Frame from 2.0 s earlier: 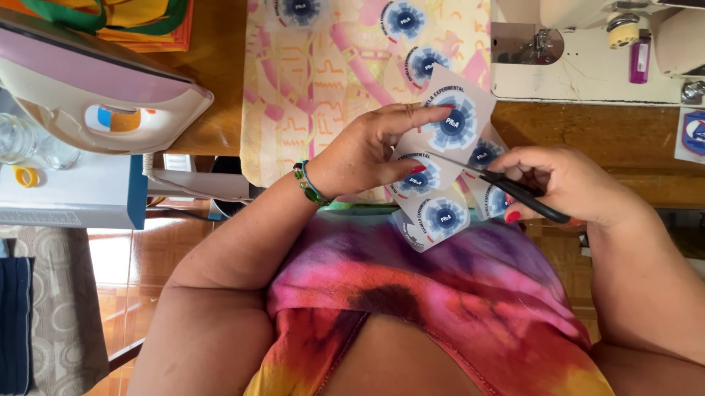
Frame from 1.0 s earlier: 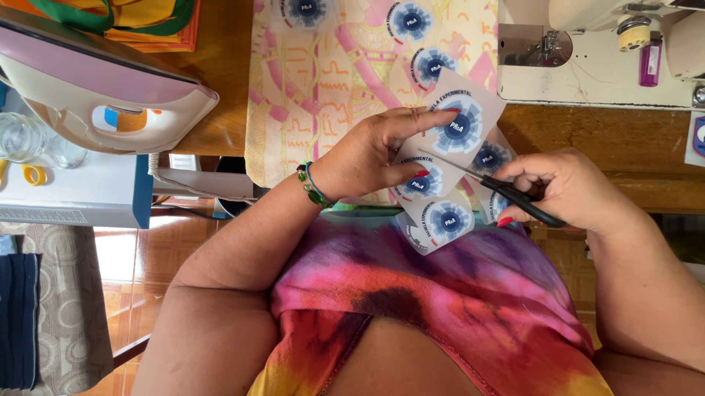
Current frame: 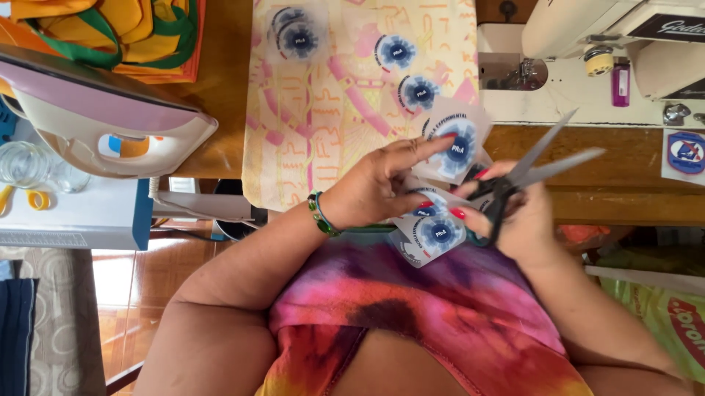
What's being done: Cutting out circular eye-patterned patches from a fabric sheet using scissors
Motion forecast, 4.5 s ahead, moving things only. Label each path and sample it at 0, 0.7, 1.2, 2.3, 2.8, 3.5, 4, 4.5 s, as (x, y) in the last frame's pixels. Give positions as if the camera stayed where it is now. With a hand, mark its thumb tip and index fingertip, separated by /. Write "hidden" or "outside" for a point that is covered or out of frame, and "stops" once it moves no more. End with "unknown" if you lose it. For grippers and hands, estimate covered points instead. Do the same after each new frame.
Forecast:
black-handled scissors: (510, 183) (507, 191) (556, 136) (476, 199) (469, 202) (511, 185) (470, 194) (479, 197)
translucent strip of blue logos: (433, 223) (428, 215) (444, 200) (423, 191) (424, 195) (413, 222) (415, 221) (383, 193)
blue circular logo patch: (454, 145) (302, 40) (299, 44) (299, 44) (299, 44) (299, 44) (299, 44) hidden
blue circular logo patch: hidden hidden hidden hidden hidden (448, 148) (449, 138) (302, 42)
left hand: (427, 198)/(446, 138) (303, 59)/(300, 33) (427, 187)/(450, 158) (417, 190)/(439, 129) (420, 200)/(448, 138) (424, 196)/(442, 129) (442, 187)/(447, 114) (298, 59)/(291, 18)
right hand: (450, 214)/(478, 180) (465, 217)/(490, 188) (495, 169)/(526, 143) (486, 233)/(476, 196) (474, 237)/(470, 207) (479, 232)/(492, 178) (444, 217)/(464, 182) (450, 225)/(466, 191)

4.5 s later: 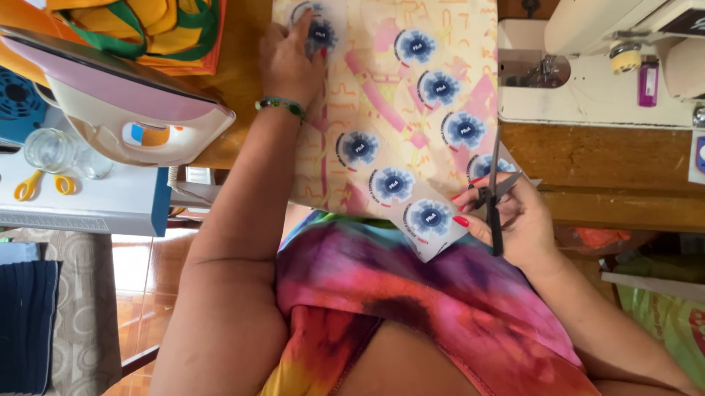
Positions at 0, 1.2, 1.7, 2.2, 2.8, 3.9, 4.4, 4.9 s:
black-handled scissors: (492, 196) (495, 184) (558, 129) (520, 205) (486, 200) (475, 204) (544, 179) (515, 193)
translucent strip of blue logos: (394, 189) (438, 212) (454, 187) (416, 159) (427, 176) (431, 186) (428, 206) (428, 210)
blue circular logo patch: hidden hidden hidden hidden hidden hidden (461, 151) (338, 32)
left hand: (315, 53)/(309, 11) (421, 212)/(468, 150) (448, 188)/(461, 144) (408, 180)/(426, 112) (416, 192)/(443, 125) (423, 206)/(456, 137) (432, 208)/(454, 132) (334, 47)/(341, 15)
right hand: (461, 224)/(480, 190) (452, 208)/(481, 163) (495, 160)/(519, 139) (532, 248)/(517, 195) (502, 225)/(483, 192) (492, 232)/(478, 199) (495, 224)/(525, 170) (469, 221)/(493, 191)

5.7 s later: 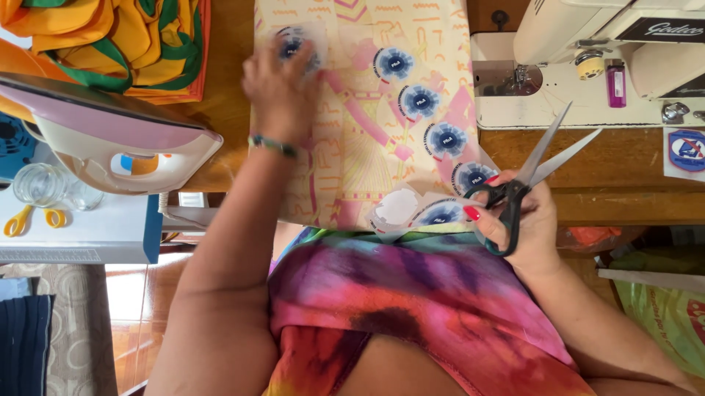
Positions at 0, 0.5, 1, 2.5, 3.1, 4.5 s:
black-handled scissors: (518, 189) (553, 144) (520, 211) (467, 210) (508, 200) (537, 166)
translucent strip of blue logos: (421, 212) (449, 193) (393, 184) (410, 211) (393, 216) (439, 207)
blue circular logo patch: hidden hidden hidden hidden (431, 149) (301, 64)
left hand: (321, 72)/(310, 46) (428, 207)/(447, 176) (390, 178)/(393, 124) (413, 206)/(435, 153) (407, 199)/(416, 134) (414, 222)/(432, 173)
right hand: (475, 214)/(498, 185) (497, 168)/(521, 149) (533, 258)/(514, 196) (483, 242)/(466, 206) (509, 242)/(513, 189) (483, 191)/(508, 170)

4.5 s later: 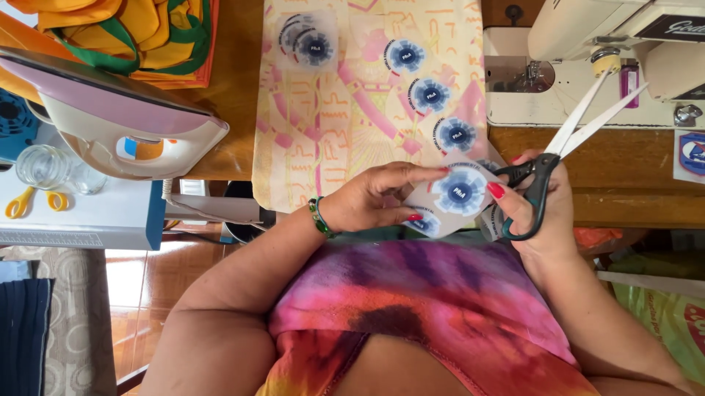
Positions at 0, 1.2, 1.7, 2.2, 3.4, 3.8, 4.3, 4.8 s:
black-handled scissors: (548, 162) (458, 207) (461, 208) (459, 209) (505, 180) (522, 179) (546, 158) (556, 178)
translucent strip of blue logos: (446, 200) (401, 170) (402, 169) (412, 182) (438, 203) (453, 203) (447, 134) (308, 40)
blue circular logo patch: hidden hidden hidden hidden (429, 111) (310, 41) (314, 42) hidden
left hand: (421, 214)/(441, 165) (395, 180)/(414, 134) (393, 180)/(415, 132) (409, 193)/(432, 144) (424, 155)/(416, 107) (307, 63)/(303, 35) (414, 144)/(418, 93) (300, 48)/(275, 19)
right hand: (491, 186)/(518, 165) (473, 238)/(459, 201) (475, 235)/(463, 203) (473, 235)/(461, 205) (467, 209)/(492, 180) (482, 208)/(513, 183) (500, 187)/(526, 164) (516, 205)/(546, 179)

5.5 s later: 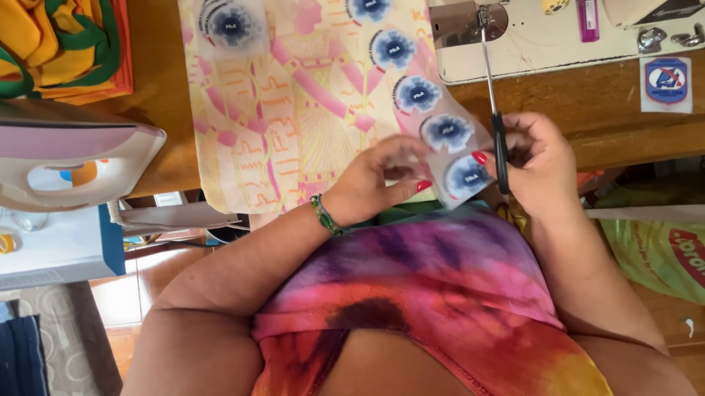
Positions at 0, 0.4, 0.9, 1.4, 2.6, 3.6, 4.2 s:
black-handled scissors: (498, 121) (513, 45) (477, 86) (478, 186) (443, 187) (437, 190) (436, 190)
translucent strip of blue logos: (419, 96) (397, 117) (304, 143) (259, 134) (315, 137) (325, 141) (322, 150)
left hand: (420, 183)/(429, 157) (421, 195)/(401, 120) (368, 182)/(370, 119) (344, 164)/(353, 123) (365, 182)/(377, 133) (374, 194)/(384, 137) (372, 188)/(383, 137)
right hand: (480, 159)/(501, 122) (456, 103)/(484, 67) (452, 137)/(469, 98) (495, 223)/(475, 180) (461, 217)/(447, 184) (454, 224)/(442, 191) (451, 225)/(441, 194)

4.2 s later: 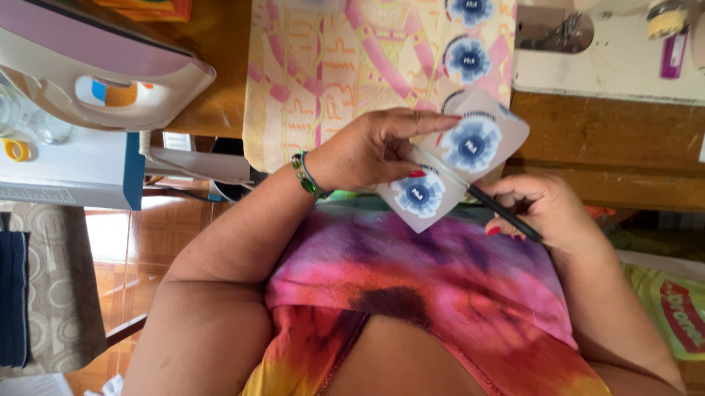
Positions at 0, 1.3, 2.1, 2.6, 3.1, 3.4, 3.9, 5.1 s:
black-handled scissors: (478, 192) (544, 152) (527, 175) (499, 191) (488, 191) (486, 191) (485, 192) (550, 146)
translucent strip of blue logos: (476, 116) (476, 102) (470, 94) (461, 94) (459, 98) (460, 98) (461, 97) (489, 96)
blue circular logo patch: (419, 195) outside outside stops
left hand: (425, 175)/(458, 124) outside (439, 158)/(459, 80) (427, 168)/(457, 108) (427, 174)/(460, 114) (427, 174)/(460, 113) (427, 175)/(459, 113) (447, 201)/(480, 138)
right hand: (485, 231)/(482, 197) (507, 182)/(539, 155) (514, 219)/(528, 171) (512, 231)/(500, 192) (500, 226)/(490, 185) (499, 226)/(488, 188) (498, 228)/(491, 190) (525, 192)/(542, 147)

